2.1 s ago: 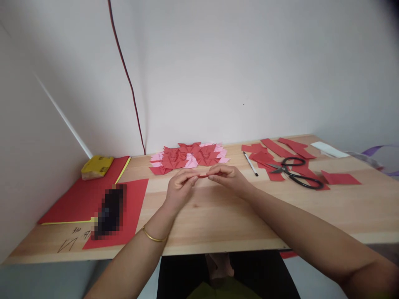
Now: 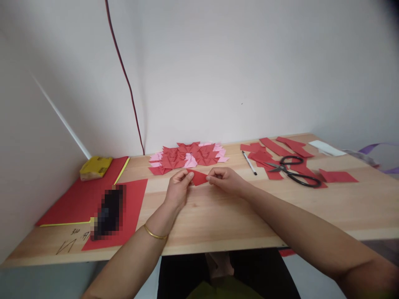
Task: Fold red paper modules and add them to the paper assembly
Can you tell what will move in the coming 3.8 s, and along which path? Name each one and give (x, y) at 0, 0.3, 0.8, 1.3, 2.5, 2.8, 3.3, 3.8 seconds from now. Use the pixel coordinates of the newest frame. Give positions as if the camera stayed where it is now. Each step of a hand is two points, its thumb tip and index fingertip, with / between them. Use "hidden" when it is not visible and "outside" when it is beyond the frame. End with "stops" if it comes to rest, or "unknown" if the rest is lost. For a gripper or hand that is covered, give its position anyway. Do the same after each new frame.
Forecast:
left hand: (194, 174)/(193, 178) (196, 174)/(195, 174) (204, 181)/(203, 178) (201, 180)/(200, 179) (200, 180)/(202, 183) (190, 180)/(191, 183) (182, 174)/(185, 173) (191, 172)/(189, 171)
right hand: (207, 178)/(212, 183) (208, 175)/(213, 180) (206, 179)/(207, 180) (215, 165)/(218, 170) (209, 180)/(207, 184) (214, 175)/(214, 180) (213, 175)/(217, 179) (210, 176)/(213, 179)

